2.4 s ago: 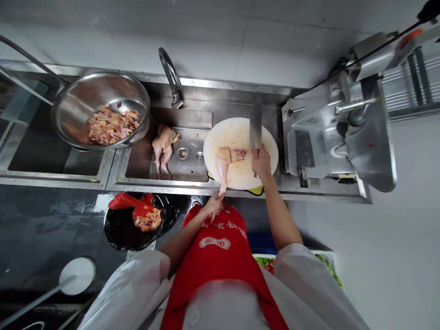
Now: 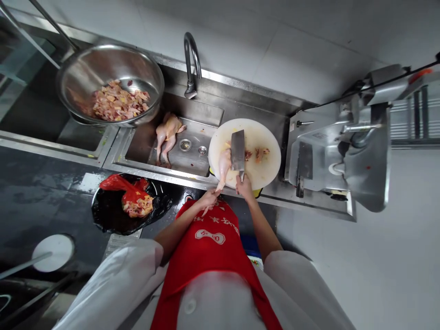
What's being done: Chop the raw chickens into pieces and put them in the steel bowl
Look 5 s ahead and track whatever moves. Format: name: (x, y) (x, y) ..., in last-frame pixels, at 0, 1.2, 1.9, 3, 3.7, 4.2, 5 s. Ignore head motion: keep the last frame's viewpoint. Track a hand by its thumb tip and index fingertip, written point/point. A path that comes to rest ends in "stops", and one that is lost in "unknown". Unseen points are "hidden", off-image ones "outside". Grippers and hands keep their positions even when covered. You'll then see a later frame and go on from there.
steel cleaver: (238, 151) (245, 144) (251, 150) (353, 126) (234, 146) (233, 147) (231, 149)
left hand: (221, 189)/(218, 195) (219, 190)/(217, 195) (219, 190)/(216, 195) (217, 191)/(214, 198) (216, 191)/(211, 198) stops
right hand: (239, 173)/(239, 173) (252, 164)/(254, 167) (253, 175)/(255, 178) (254, 161)/(249, 159) (234, 177)/(237, 178) unknown

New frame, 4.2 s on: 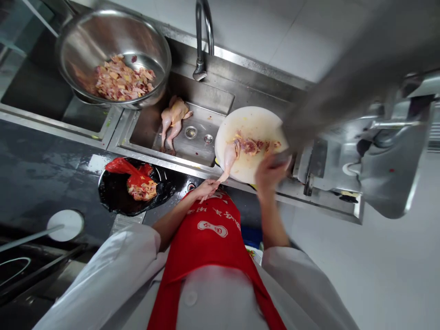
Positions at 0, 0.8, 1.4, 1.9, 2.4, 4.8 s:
steel cleaver: (243, 137) (240, 138) (233, 135) (234, 141) (244, 136) (241, 144)

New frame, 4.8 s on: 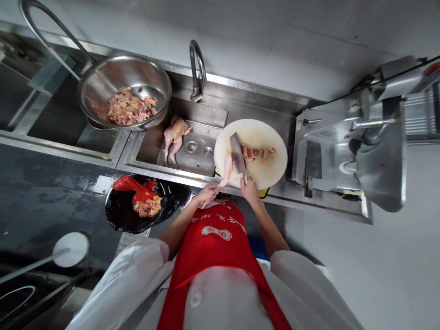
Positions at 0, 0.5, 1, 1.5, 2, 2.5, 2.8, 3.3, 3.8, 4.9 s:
steel cleaver: (238, 154) (238, 145) (240, 147) (250, 141) (235, 149) (237, 156) (244, 144) (304, 92) (238, 150) (246, 144)
raw chicken leg with foot: (227, 171) (232, 168) (232, 167) (230, 167) (228, 171) (227, 172) (227, 172) (226, 174) (226, 174) (234, 158)
left hand: (221, 187)/(216, 193) (229, 179)/(223, 186) stops
right hand: (248, 177)/(249, 180) (242, 175)/(245, 177) (247, 168)/(248, 170) (250, 170)/(251, 174) (240, 174)/(243, 177) (242, 175)/(243, 179) (246, 173)/(250, 176) (253, 163)/(256, 164) (241, 177)/(244, 180) (256, 166)/(257, 167)

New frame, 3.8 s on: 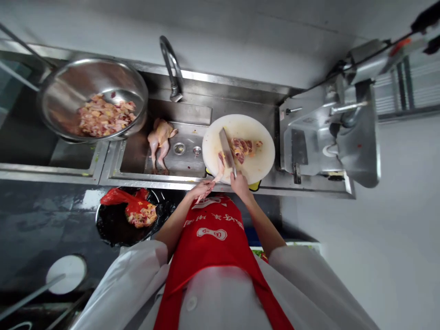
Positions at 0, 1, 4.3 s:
steel cleaver: (227, 148) (234, 141) (245, 100)
raw chicken leg with foot: (218, 174) (224, 157) (214, 157)
left hand: (217, 183)/(212, 189) (210, 162)/(208, 161) (204, 166)/(203, 165)
right hand: (233, 175)/(236, 177) (246, 163)/(248, 163) (236, 158)/(239, 158)

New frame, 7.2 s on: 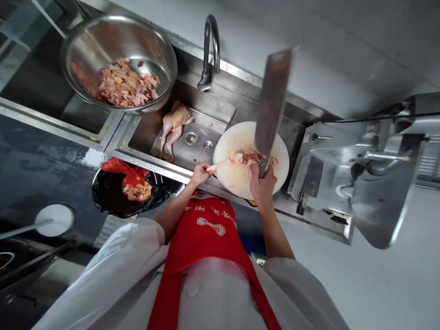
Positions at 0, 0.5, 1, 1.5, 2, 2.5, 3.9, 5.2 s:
steel cleaver: (272, 104) (231, 150) (230, 156) (241, 155) (243, 156) (234, 148) (231, 144) (233, 164)
raw chicken leg with foot: (219, 165) (217, 169) (215, 166) (222, 155) (219, 163) (214, 161) (212, 156) (213, 149)
left hand: (217, 170)/(211, 171) (218, 172)/(211, 173) (217, 169)/(211, 170) (229, 158)/(226, 153) (222, 172)/(225, 168) (214, 166)/(217, 162) (214, 158)/(214, 157) (212, 151)/(208, 154)
right hand: (253, 167)/(255, 164) (239, 176)/(240, 179) (237, 182)/(239, 186) (245, 183)/(246, 183) (246, 182)/(246, 184) (238, 177)/(241, 180) (237, 169)/(238, 172) (234, 192)/(234, 198)

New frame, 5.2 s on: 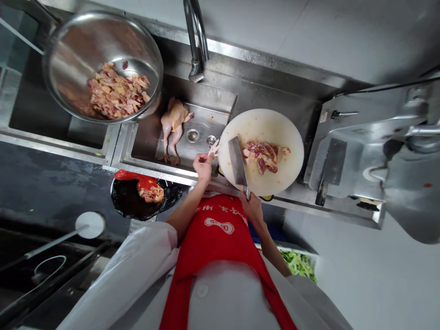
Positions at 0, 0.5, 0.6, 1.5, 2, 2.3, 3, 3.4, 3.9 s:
steel cleaver: (238, 162) (242, 172) (243, 172) (246, 172) (219, 176) (240, 160) (233, 161) (243, 165) (244, 173)
raw chicken leg with foot: (213, 150) (222, 156) (223, 156) (219, 153) (179, 153) (179, 152) (180, 154) (188, 157) (197, 161)
left hand: (213, 153)/(209, 156) (225, 160)/(221, 165) (226, 159)/(222, 164) (225, 156)/(218, 155) (182, 149)/(178, 145) (180, 147)/(183, 144) (186, 157)/(183, 152) (193, 162)/(189, 157) (202, 166)/(198, 161)
right hand: (242, 192)/(243, 197) (247, 206)/(249, 210) (247, 207)/(249, 211) (248, 208)/(250, 213) (221, 194)/(225, 197) (237, 191)/(240, 196) (234, 190)/(237, 193) (247, 197)/(250, 200) (243, 208)/(246, 212)

